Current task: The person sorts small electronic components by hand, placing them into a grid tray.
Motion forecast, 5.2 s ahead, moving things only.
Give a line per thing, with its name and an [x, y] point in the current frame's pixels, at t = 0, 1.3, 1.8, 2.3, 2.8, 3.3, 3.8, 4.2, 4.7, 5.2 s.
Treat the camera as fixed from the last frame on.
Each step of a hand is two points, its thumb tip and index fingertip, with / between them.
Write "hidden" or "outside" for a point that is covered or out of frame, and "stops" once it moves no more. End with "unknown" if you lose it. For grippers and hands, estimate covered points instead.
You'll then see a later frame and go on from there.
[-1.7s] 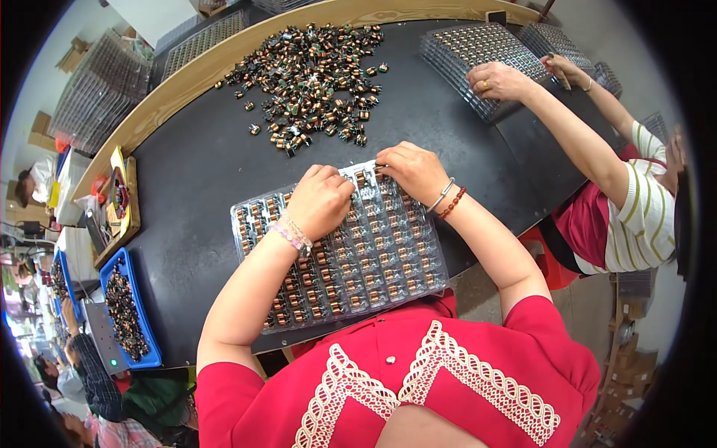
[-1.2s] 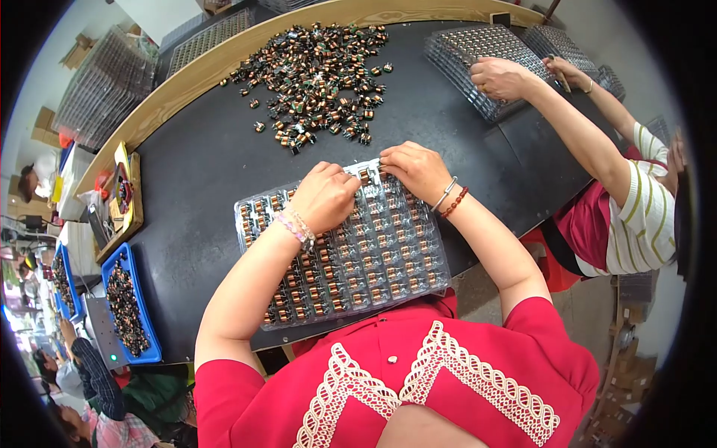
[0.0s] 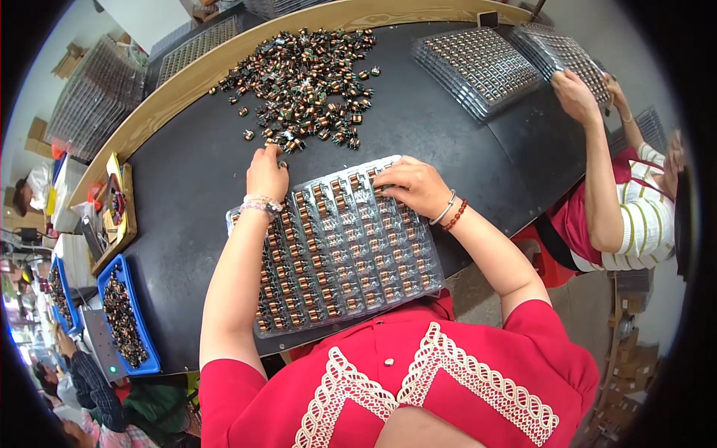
copper coil component: [248, 134] [248, 134] [248, 134] [250, 142] [252, 147] [285, 151] [292, 159] [315, 192] hidden hidden
copper coil component: [353, 143] [367, 139] [372, 174] [376, 175] [406, 177] [401, 198] hidden hidden hidden hidden
copper coil component: hidden hidden hidden hidden hidden hidden hidden [362, 113] [378, 170] [377, 183]
left hand: [283, 164]/[279, 157] [356, 189]/[353, 183] [353, 182]/[351, 176] [257, 149]/[253, 130] [250, 149]/[249, 144] [273, 152]/[274, 142] [285, 158]/[285, 154] [312, 195]/[311, 191] [323, 218]/[321, 214] [277, 153]/[274, 140]
right hand: [387, 192]/[378, 181] [372, 145]/[365, 139] [375, 178]/[372, 168] [378, 185]/[380, 178] [410, 187]/[408, 173] [407, 206]/[402, 194] [372, 136]/[373, 126] [363, 122]/[366, 115] [376, 177]/[371, 166] [387, 189]/[380, 176]

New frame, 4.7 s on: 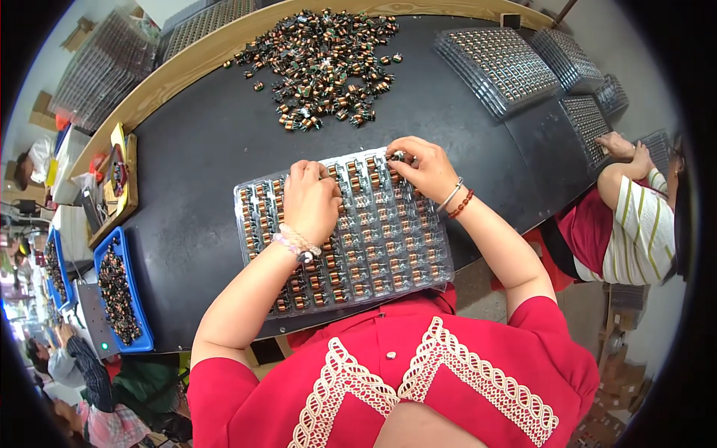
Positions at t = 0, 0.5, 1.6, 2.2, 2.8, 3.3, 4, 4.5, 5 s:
copper coil component: hidden [291, 124] [294, 137] [358, 197] hidden hidden hidden hidden hidden
copper coil component: hidden hidden hidden [385, 166] [389, 166] [381, 198] [382, 194] hidden hidden
copper coil component: hidden hidden hidden hidden [282, 113] [292, 133] [311, 151] [317, 152] [331, 182]
copper coil component: hidden hidden hidden hidden hidden hidden hidden [365, 107] [372, 126]
left hand: [336, 200]/[334, 196] [291, 131]/[290, 118] [297, 143]/[289, 134] [363, 205]/[359, 193] [282, 123]/[279, 113] [290, 139]/[284, 133] [307, 156]/[300, 149] [312, 155]/[306, 153] [330, 186]/[328, 181]
right hand: [393, 163]/[390, 152] [403, 177]/[398, 163] [377, 129]/[372, 117] [388, 161]/[387, 156] [397, 182]/[391, 171] [387, 206]/[385, 192] [401, 208]/[392, 198] [372, 114]/[366, 100] [378, 132]/[379, 124]

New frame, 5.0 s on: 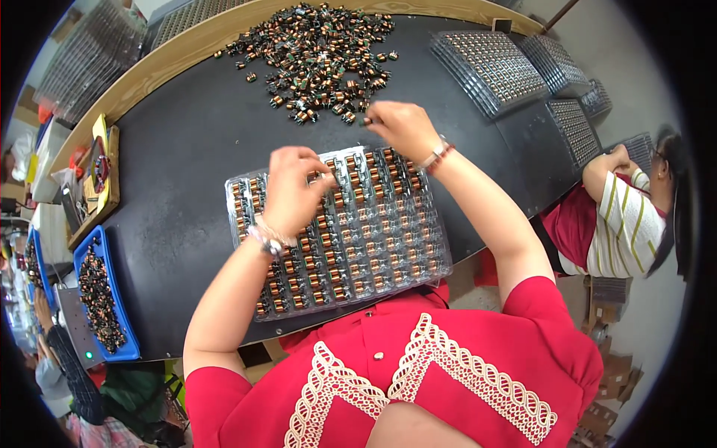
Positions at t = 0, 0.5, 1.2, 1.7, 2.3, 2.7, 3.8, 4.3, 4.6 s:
copper coil component: [367, 120] [391, 173] [419, 200] hidden hidden hidden hidden hidden hidden
copper coil component: hidden hidden [287, 117] [276, 127] [293, 132] [273, 93] outside outside outside
copper coil component: hidden hidden hidden hidden [376, 85] [405, 88] [385, 104] stops
left hand: [326, 180]/[323, 175] [333, 212]/[330, 211] [289, 119]/[280, 113] [278, 127]/[276, 121] [289, 133]/[292, 124] [257, 91]/[266, 89] outside outside outside
right hand: [373, 126]/[375, 118] [398, 185]/[401, 177] [426, 206]/[424, 196] [412, 162]/[411, 154] [377, 89]/[379, 83] [413, 83]/[405, 79] [395, 100]/[382, 92] stops

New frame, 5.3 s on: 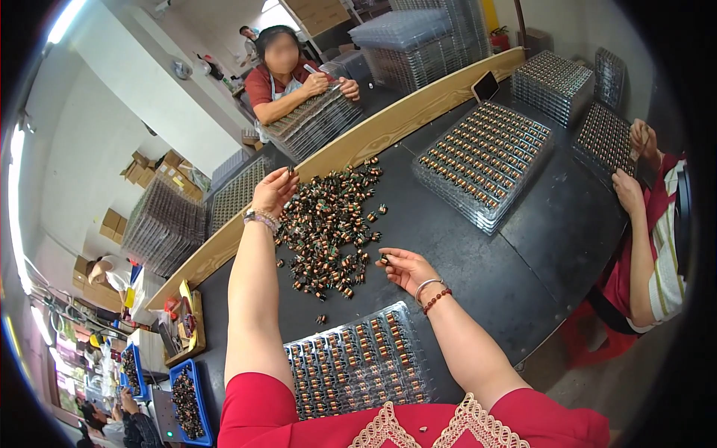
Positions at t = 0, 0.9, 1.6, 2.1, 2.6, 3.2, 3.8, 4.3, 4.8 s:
copper coil component: [292, 171] [278, 166] [268, 145] hidden hidden hidden hidden hidden hidden
copper coil component: [383, 261] [384, 260] [386, 261] [387, 267] [387, 257] [400, 270] [386, 323] [379, 364] [375, 363]
copper coil component: [280, 263] [280, 263] [280, 263] [280, 263] [280, 263] [279, 289] [322, 339] hidden hidden
left hand: [284, 170]/[285, 166] [272, 166]/[272, 165] [272, 148]/[274, 148] [276, 160]/[276, 152] [273, 257]/[273, 252] [277, 284]/[279, 281] [323, 335]/[321, 329] [363, 364]/[361, 359] [363, 369]/[358, 367]
right hand: [390, 256]/[380, 249] [390, 254]/[381, 249] [391, 256]/[381, 251] [393, 261]/[383, 256] [390, 258]/[387, 249] [402, 273]/[402, 269] [389, 327]/[386, 318] [386, 367]/[381, 359] [387, 371]/[382, 366]

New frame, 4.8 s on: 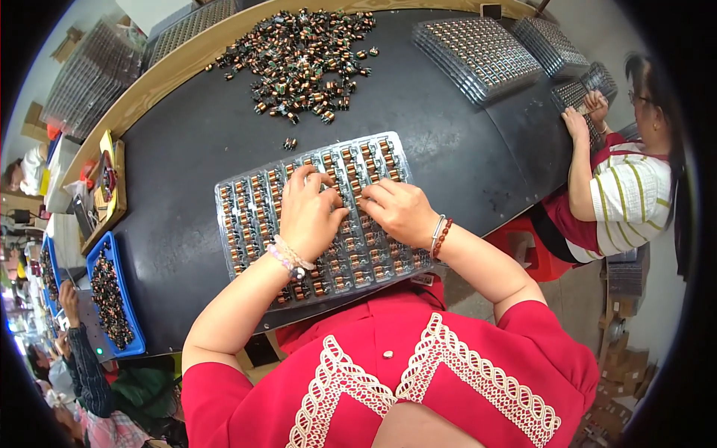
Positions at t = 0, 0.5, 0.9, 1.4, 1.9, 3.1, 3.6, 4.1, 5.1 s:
copper coil component: [290, 143] [284, 130] [283, 148] [292, 147] [304, 137] [292, 205] hidden hidden hidden
copper coil component: hidden [328, 114] [330, 107] [395, 113] [383, 188] hidden hidden hidden hidden
copper coil component: hidden hidden hidden hidden hidden [358, 89] [349, 100] [349, 109] [393, 105]
copper coil component: hidden hidden hidden hidden hidden hidden hidden [277, 116] [303, 179]
left hand: [340, 209]/[334, 206] [291, 135]/[284, 135] [282, 156]/[286, 145] [285, 149]/[287, 144] [301, 140]/[297, 129] [290, 209]/[287, 200] [329, 241]/[326, 232] [275, 126]/[277, 114] [297, 183]/[295, 177]
right hand: [373, 211]/[367, 204] [325, 127]/[345, 118] [337, 114]/[341, 114] [395, 116]/[403, 115] [386, 197]/[386, 186] [363, 92]/[365, 90] [356, 102]/[356, 93] [355, 114]/[352, 105] [392, 109]/[388, 93]

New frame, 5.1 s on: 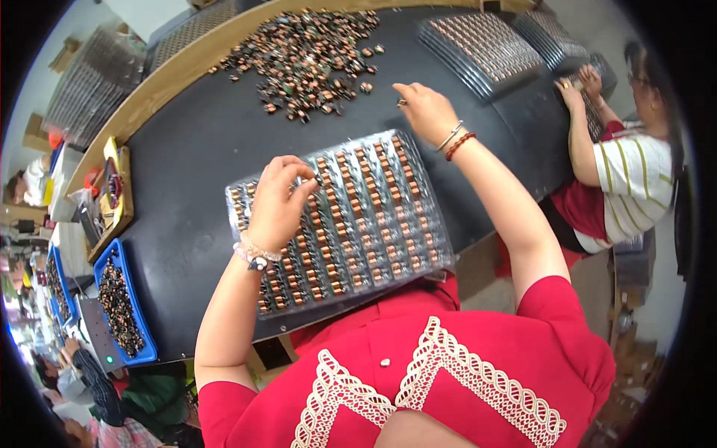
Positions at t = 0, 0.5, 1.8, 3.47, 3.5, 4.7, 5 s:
copper coil component: [401, 103] [427, 132] [418, 206] [420, 122] [419, 122] [403, 206] [400, 206]
copper coil component: [316, 179] hidden [342, 176] [334, 154] [335, 155] [348, 240] hidden
left hand: [311, 183]/[308, 177] [353, 222]/[351, 218] [340, 177]/[339, 171] [330, 148]/[331, 141] [331, 149]/[330, 141] [344, 245]/[341, 237] [341, 240]/[337, 236]
right hand: [400, 107]/[395, 91] [426, 135]/[430, 133] [423, 212]/[422, 202] [422, 128]/[420, 123] [421, 127]/[420, 123] [411, 213]/[409, 205] [409, 213]/[408, 204]

